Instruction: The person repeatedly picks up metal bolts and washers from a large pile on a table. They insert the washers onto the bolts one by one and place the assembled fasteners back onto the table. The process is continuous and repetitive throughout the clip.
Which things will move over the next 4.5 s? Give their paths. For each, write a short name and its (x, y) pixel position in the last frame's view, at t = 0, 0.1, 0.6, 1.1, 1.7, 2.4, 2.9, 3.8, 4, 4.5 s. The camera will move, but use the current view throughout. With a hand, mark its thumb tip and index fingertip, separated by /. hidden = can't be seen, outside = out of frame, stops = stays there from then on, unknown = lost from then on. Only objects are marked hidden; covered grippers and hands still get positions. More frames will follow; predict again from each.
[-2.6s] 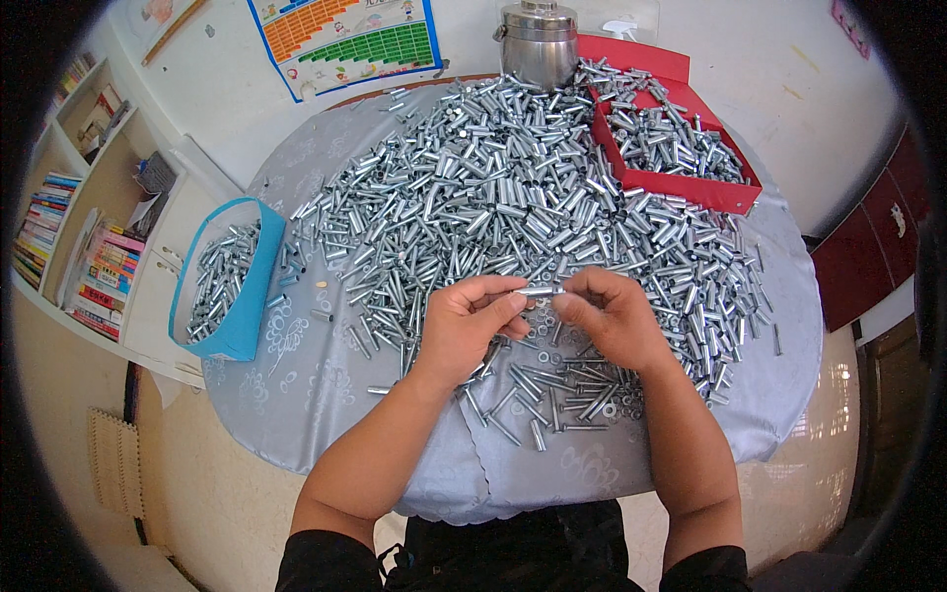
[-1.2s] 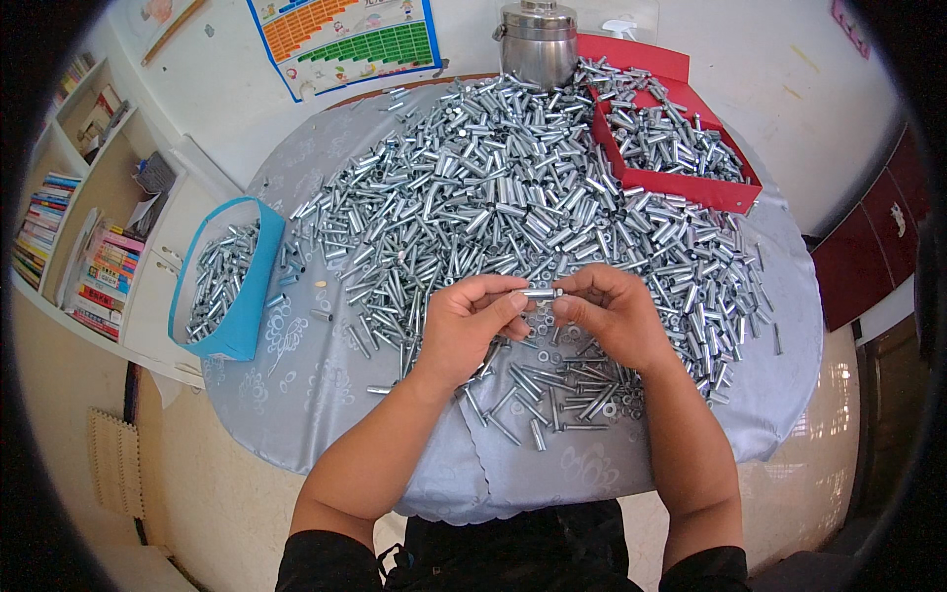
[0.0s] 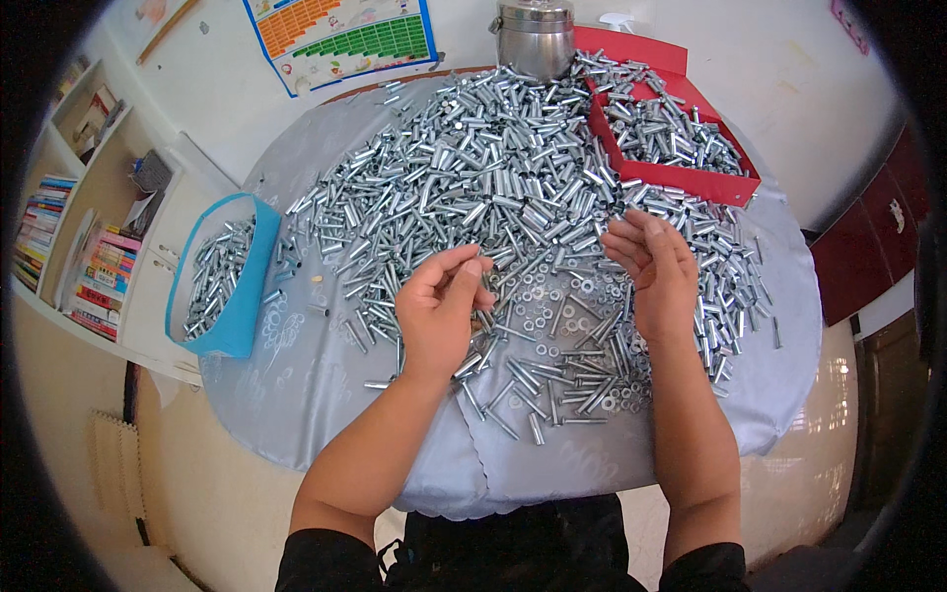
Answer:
steel bolt: (513, 332) (513, 332) (518, 334) (515, 337) (485, 297) (500, 281) (512, 278) stops
left hand: (473, 266)/(477, 251) (467, 264)/(471, 251) (509, 337)/(512, 321) (507, 343)/(506, 327) (503, 294)/(500, 285) (498, 282)/(501, 276) (499, 281)/(504, 274) stops
right hand: (651, 223)/(627, 215) (649, 226)/(626, 222) (638, 230)/(620, 235) (592, 274)/(590, 273) (606, 258)/(607, 250) (563, 293)/(559, 267) (567, 289)/(563, 268) (578, 284)/(571, 266) (573, 288)/(566, 273) (570, 281)/(577, 254)

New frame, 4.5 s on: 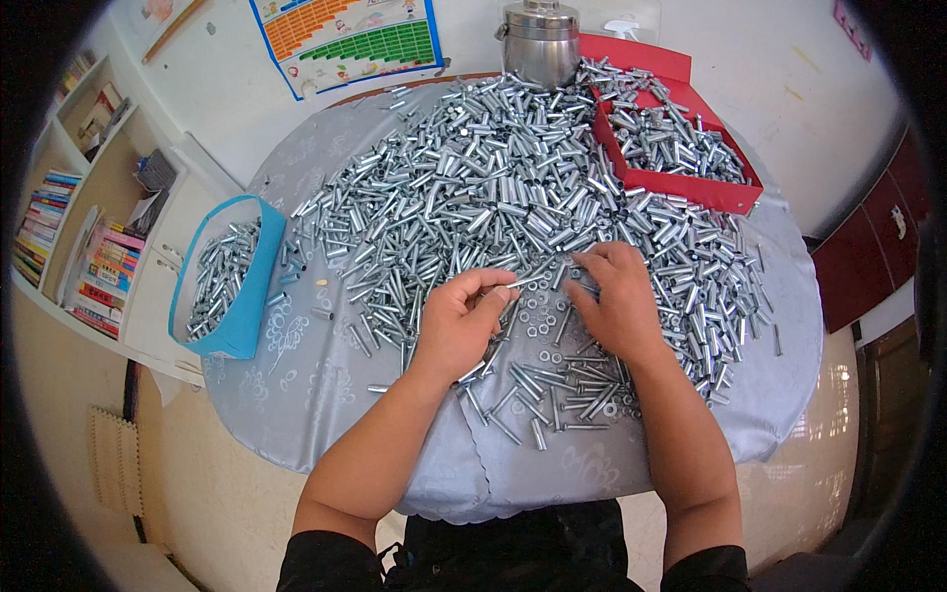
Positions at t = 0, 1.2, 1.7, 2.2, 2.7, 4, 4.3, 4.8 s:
metal sleeve: hidden (543, 291) (549, 282) (552, 275) (544, 287) (525, 286) stops
right hand: (573, 288)/(581, 261) (563, 297)/(567, 285) (569, 289)/(574, 277) (572, 285)/(576, 273) (565, 295)/(566, 281) (574, 310)/(575, 303) (569, 308)/(570, 297) (565, 309)/(570, 299)

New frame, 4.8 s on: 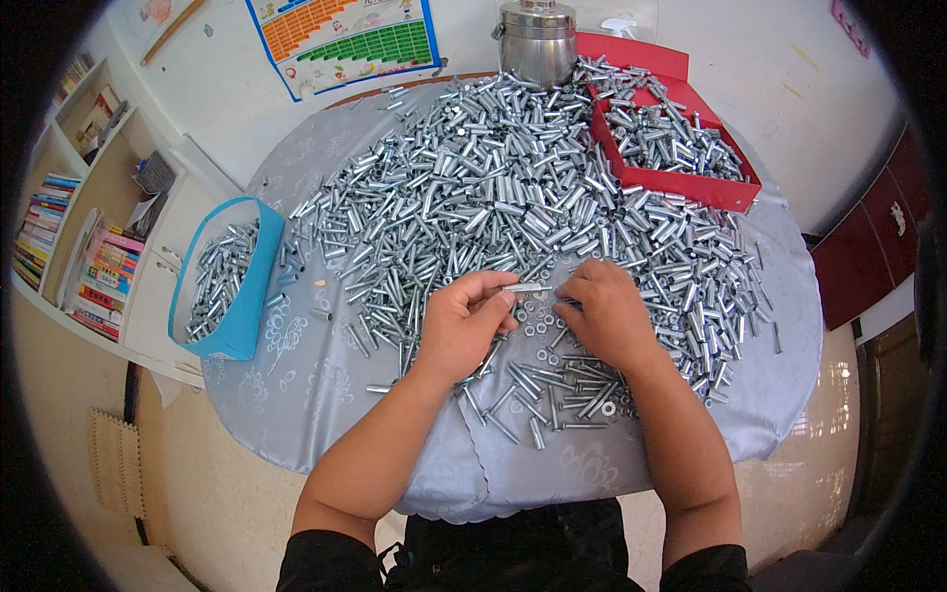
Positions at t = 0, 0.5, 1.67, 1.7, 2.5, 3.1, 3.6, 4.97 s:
right hand: (563, 308)/(568, 298) (563, 312)/(569, 301) (586, 292)/(581, 285) (583, 294)/(579, 287) (575, 307)/(574, 296) (557, 303)/(559, 291) (561, 294)/(558, 289) (558, 315)/(555, 300)

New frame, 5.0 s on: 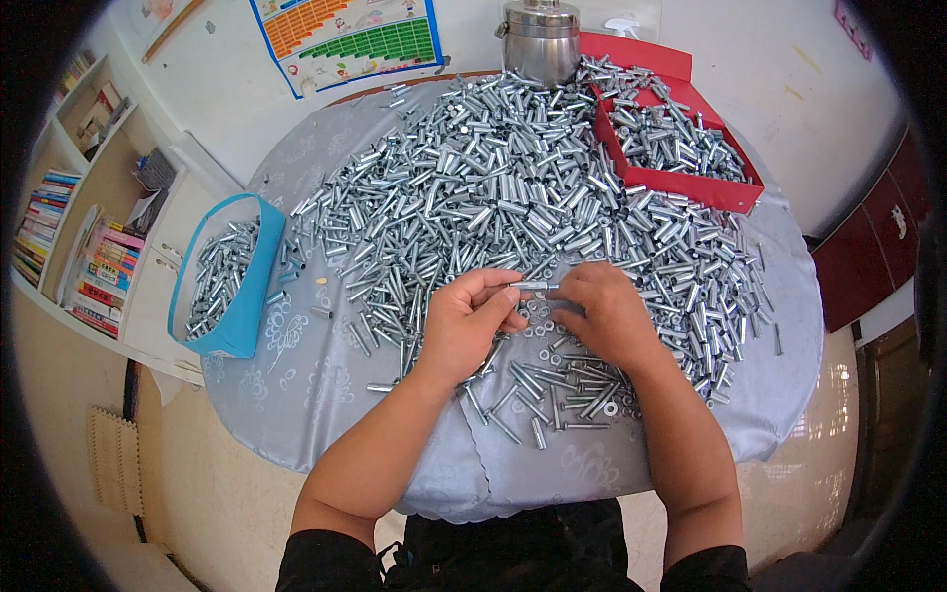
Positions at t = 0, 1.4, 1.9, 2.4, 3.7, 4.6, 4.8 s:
right hand: (560, 314)/(558, 300) (563, 312)/(561, 300) (564, 295)/(565, 288) (563, 295)/(564, 288) (569, 286)/(567, 271) (554, 336)/(554, 322) (556, 329)/(560, 317)

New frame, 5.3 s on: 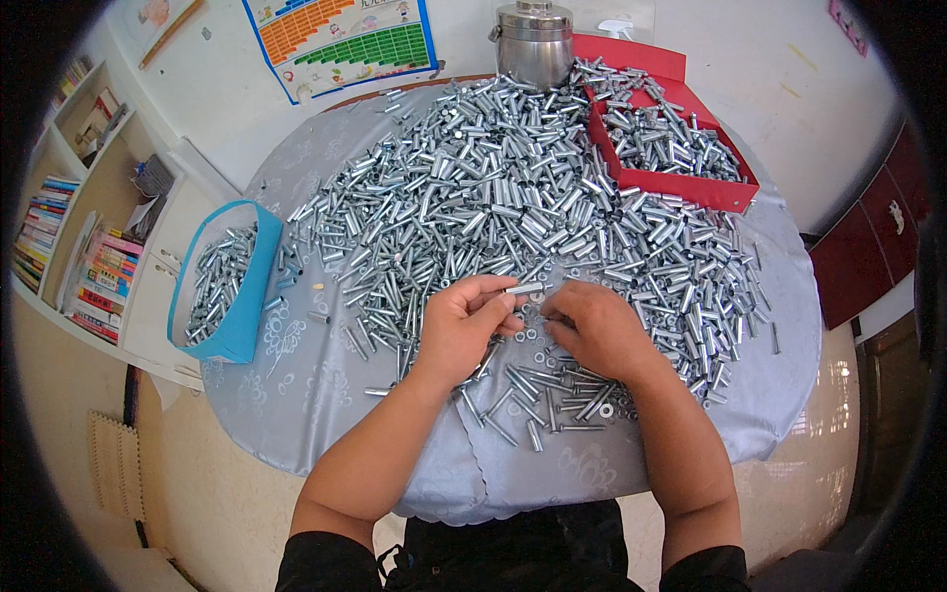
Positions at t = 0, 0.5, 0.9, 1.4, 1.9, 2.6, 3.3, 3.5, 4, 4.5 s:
right hand: (556, 327)/(555, 314) (561, 296)/(564, 287) (557, 303)/(552, 281) (557, 291)/(559, 301) (557, 287)/(554, 289) (555, 289)/(555, 289) (555, 301)/(558, 299) (553, 302)/(553, 297) stops

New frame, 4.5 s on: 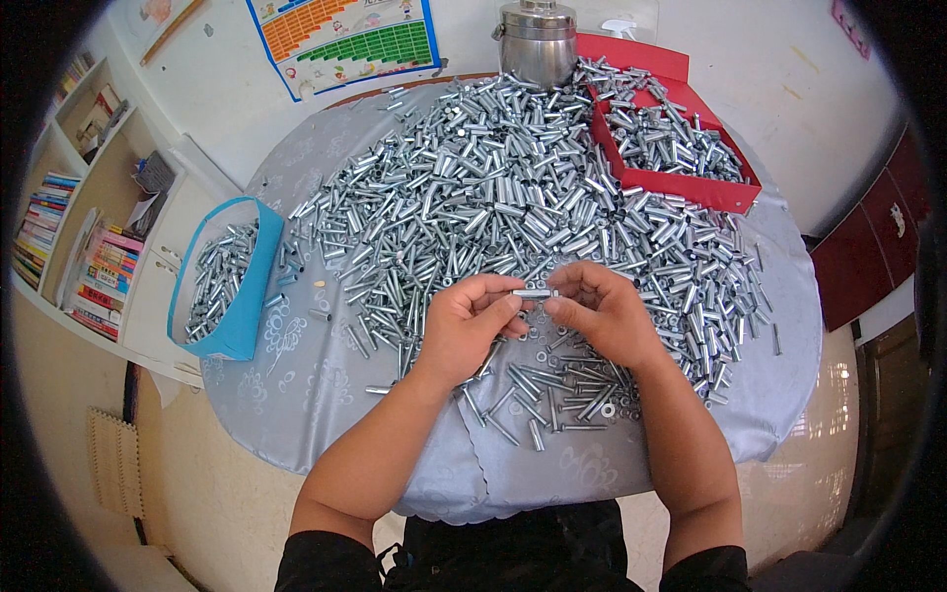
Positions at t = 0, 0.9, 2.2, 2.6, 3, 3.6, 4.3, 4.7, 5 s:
steel bolt: (534, 293) (532, 295) (532, 366) hidden hidden hidden hidden hidden hidden
metal sleeve: (536, 293) (535, 295) (531, 367) hidden hidden hidden hidden hidden hidden
small hex nut: (553, 293) (552, 295) (544, 357) hidden hidden hidden hidden hidden hidden
steel bolt: hidden hidden hidden hidden hidden hidden (519, 313) (519, 283) (494, 261)
left hand: (513, 298)/(522, 285) (517, 303)/(525, 286) (492, 281)/(498, 269) (486, 279)/(493, 269) (491, 283)/(494, 277) (511, 322)/(506, 308) (511, 327)/(510, 314) (504, 292)/(509, 286) (488, 276)/(507, 259)
right hand: (552, 299)/(553, 294) (555, 296)/(555, 301) (546, 349)/(548, 352) (672, 218)/(634, 204) (639, 234)/(609, 243) (614, 248)/(597, 258) (585, 267)/(584, 242) (583, 280)/(573, 254) (587, 272)/(579, 251)

